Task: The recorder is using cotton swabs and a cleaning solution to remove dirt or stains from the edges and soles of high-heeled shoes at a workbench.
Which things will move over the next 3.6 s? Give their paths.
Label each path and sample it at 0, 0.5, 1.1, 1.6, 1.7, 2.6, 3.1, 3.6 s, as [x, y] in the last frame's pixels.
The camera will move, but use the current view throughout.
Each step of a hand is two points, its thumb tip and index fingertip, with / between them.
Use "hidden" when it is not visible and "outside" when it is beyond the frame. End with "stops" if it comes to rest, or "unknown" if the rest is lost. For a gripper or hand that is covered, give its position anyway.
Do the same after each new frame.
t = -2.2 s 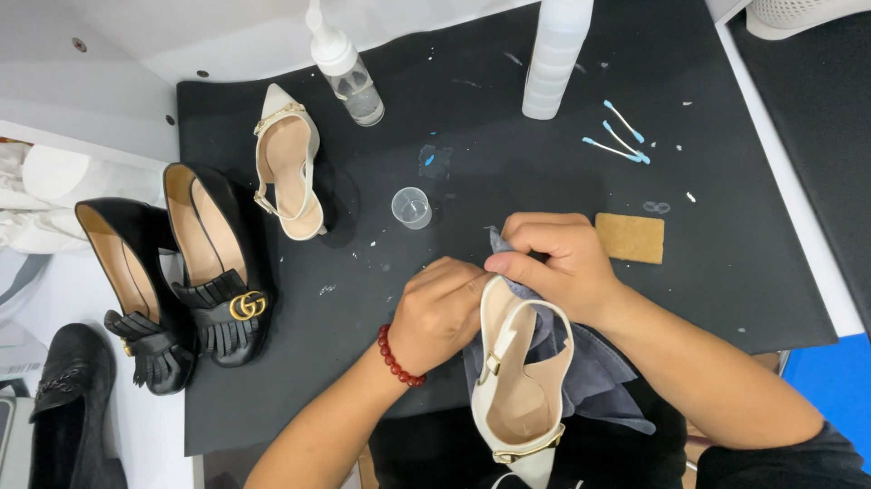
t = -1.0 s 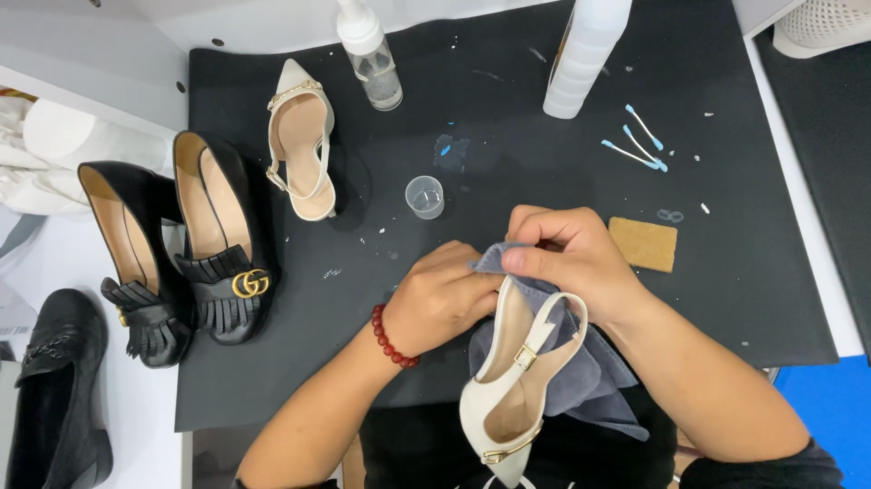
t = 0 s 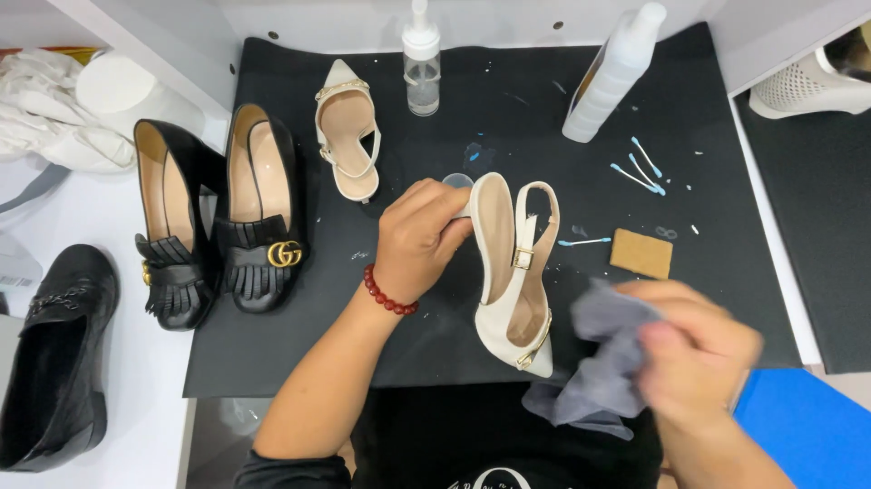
white slingback high-heeled shoe: [512, 283] [472, 288] [455, 270] [455, 269] [458, 267] [486, 310] [476, 338] [466, 314]
grey-blue cleaning cloth: [602, 364] [578, 388] [574, 385] [572, 383] [572, 382] [517, 378] [501, 377] [500, 389]
left hand: [471, 216]/[473, 194] [499, 235]/[476, 225] [483, 204]/[466, 222] [478, 202]/[471, 218] [474, 207]/[473, 209] [469, 214]/[453, 229] [470, 214]/[450, 242] [468, 208]/[445, 235]
right hand: [674, 310]/[651, 299] [475, 292]/[469, 277] [490, 333]/[476, 320] [482, 317]/[468, 306] [486, 318]/[471, 308] [465, 273]/[462, 231] [456, 268]/[467, 215] [463, 275]/[458, 234]

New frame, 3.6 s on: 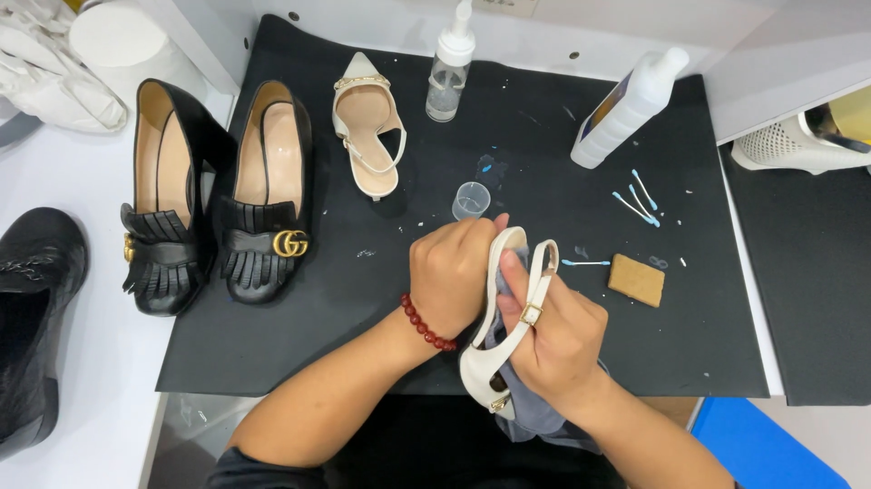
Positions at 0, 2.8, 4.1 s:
white slingback high-heeled shoe: [498, 333] [451, 269] [493, 303]
grey-blue cleaning cloth: [533, 410] [783, 330] [833, 292]
left hand: [511, 229]/[486, 253] [423, 169]/[427, 170] [472, 243]/[455, 221]
right hand: [500, 294]/[504, 254] [702, 251]/[753, 192] [562, 380]/[587, 306]

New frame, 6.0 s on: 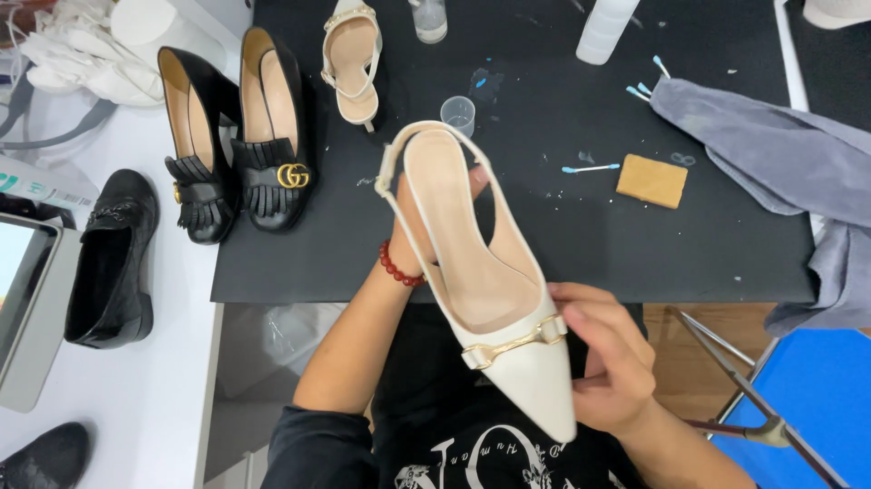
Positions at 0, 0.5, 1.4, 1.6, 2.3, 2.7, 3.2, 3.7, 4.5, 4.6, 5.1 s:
white slingback high-heeled shoe: [479, 278] [587, 138] [450, 74] [459, 87] [494, 152] [495, 154] [485, 174] [488, 179] [492, 181] stops
blue-tipped cotton swab: [591, 168] [591, 168] [591, 168] [591, 168] [596, 134] [601, 106] [569, 99] [554, 118] [553, 115] [551, 103] [556, 110]
left hand: [487, 184]/[474, 187] [494, 191]/[494, 184] [485, 105]/[478, 43] [471, 105]/[482, 55] [493, 152]/[499, 108] [492, 149]/[497, 94] [501, 151]/[519, 99] [509, 160]/[525, 107] [514, 161]/[528, 111] [513, 161]/[527, 112] [514, 169]/[527, 116]
right hand: [524, 371]/[572, 304] [752, 128]/[679, 74] [577, 87]/[546, 153] [642, 69]/[639, 69] [602, 131]/[606, 128] [605, 113]/[602, 107] [608, 77]/[587, 67] [571, 100]/[569, 79] [569, 97]/[567, 79] [562, 93]/[561, 77] [567, 106]/[563, 87]

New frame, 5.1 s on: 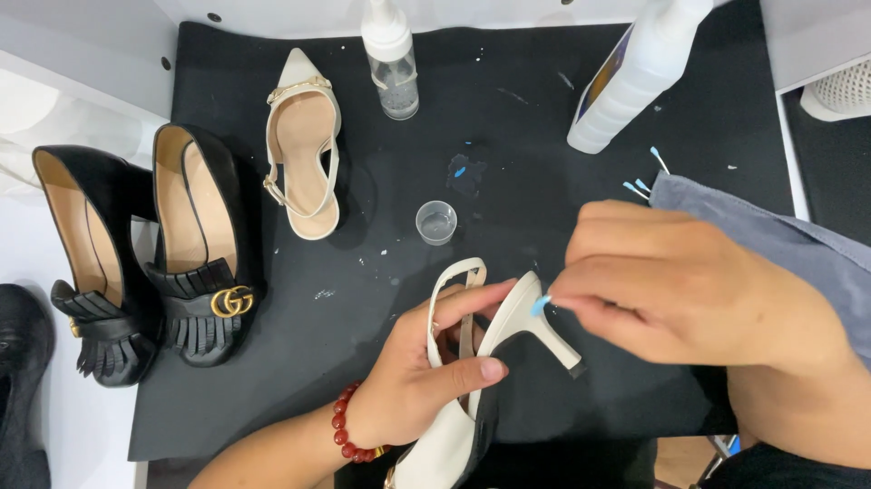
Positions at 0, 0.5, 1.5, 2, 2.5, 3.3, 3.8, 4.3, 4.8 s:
white slingback high-heeled shoe: [472, 391] [470, 390] [464, 387] [464, 389] [459, 386] [457, 387] [444, 381] [439, 378] [457, 384]
blue-tipped cotton swab: [547, 300] [549, 283] [531, 281] [535, 288] [524, 298] [526, 309] [541, 323] [547, 323] [517, 316]
left hand: [500, 370]/[511, 288] [499, 361]/[509, 285] [494, 360]/[505, 283] [492, 361]/[506, 284] [478, 358]/[501, 283] [480, 359]/[501, 280] [470, 354]/[485, 275] [462, 348]/[477, 270] [468, 357]/[492, 282]
right hand: [564, 317]/[559, 303] [561, 305]/[566, 292] [546, 296]/[548, 286] [550, 293]/[555, 280] [536, 320]/[533, 303] [543, 330]/[553, 314] [560, 340]/[569, 324] [566, 337]/[572, 324] [538, 323]/[541, 310]

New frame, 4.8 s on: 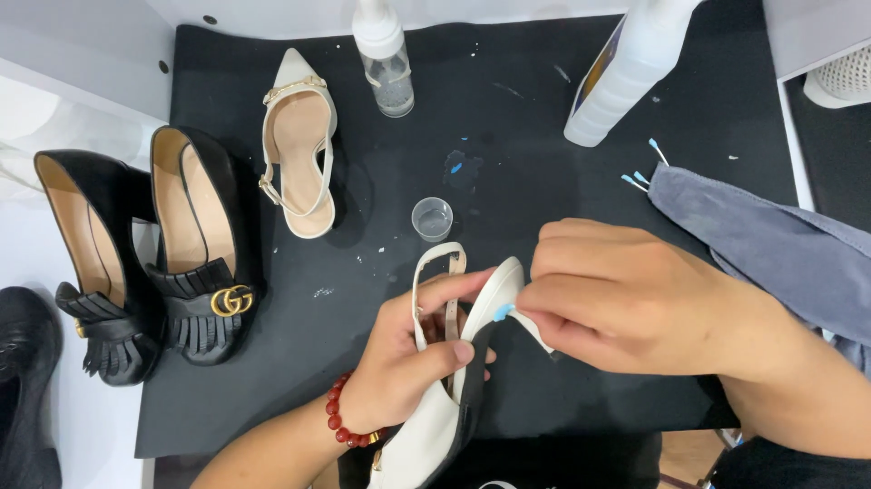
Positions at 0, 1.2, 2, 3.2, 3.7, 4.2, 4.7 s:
white slingback high-heeled shoe: [455, 378] [469, 374] [469, 372] [478, 385] [477, 384] [476, 382] [460, 372]
blue-tipped cotton swab: [510, 308] [513, 325] [512, 328] [542, 383] [526, 330] [524, 321] [521, 316]
left hand: [466, 351]/[490, 276] [467, 358]/[504, 294] [474, 350]/[501, 280] [463, 375]/[508, 313] [463, 377]/[509, 306] [478, 373]/[508, 298] [419, 374]/[491, 307]
right hand: [533, 316]/[534, 302] [535, 333]/[535, 318] [539, 344]/[528, 317] [555, 377]/[552, 367] [537, 328]/[545, 314] [538, 324]/[543, 312] [533, 322]/[541, 301]

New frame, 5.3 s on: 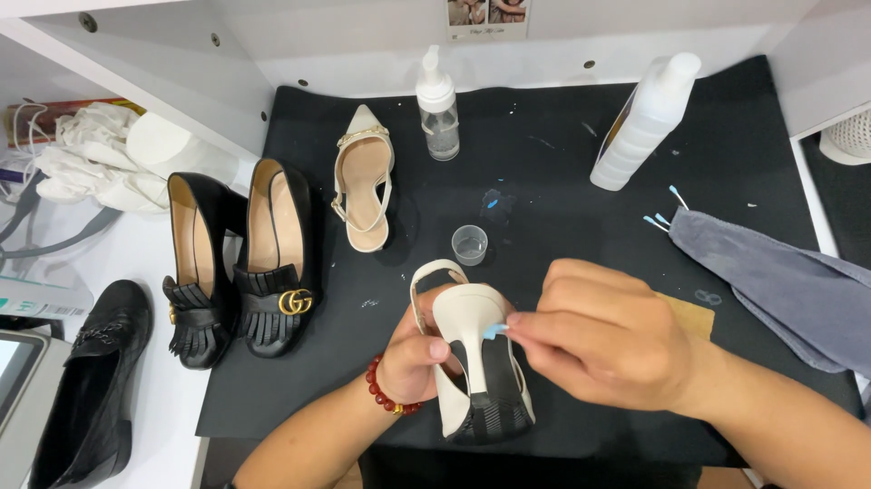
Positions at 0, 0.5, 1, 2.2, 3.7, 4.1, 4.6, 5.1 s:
white slingback high-heeled shoe: [479, 360] [469, 353] [468, 358] [467, 358] [481, 372] [489, 375] [492, 374] [488, 365]
blue-tipped cotton swab: [504, 327] [503, 324] [504, 314] [482, 339] [490, 359] [529, 359] [524, 339] [520, 345]
left hand: [442, 346]/[498, 311] [430, 335]/[492, 300] [426, 338]/[488, 306] [427, 345]/[486, 310] [460, 365]/[511, 320] [468, 366]/[525, 319] [471, 361]/[525, 316] [468, 353]/[520, 304]
right hand: [510, 333]/[518, 316] [509, 329]/[519, 322] [509, 330]/[518, 321] [492, 345]/[497, 341] [529, 366]/[508, 343] [554, 360]/[535, 337] [556, 346]/[538, 324] [556, 351]/[536, 332]

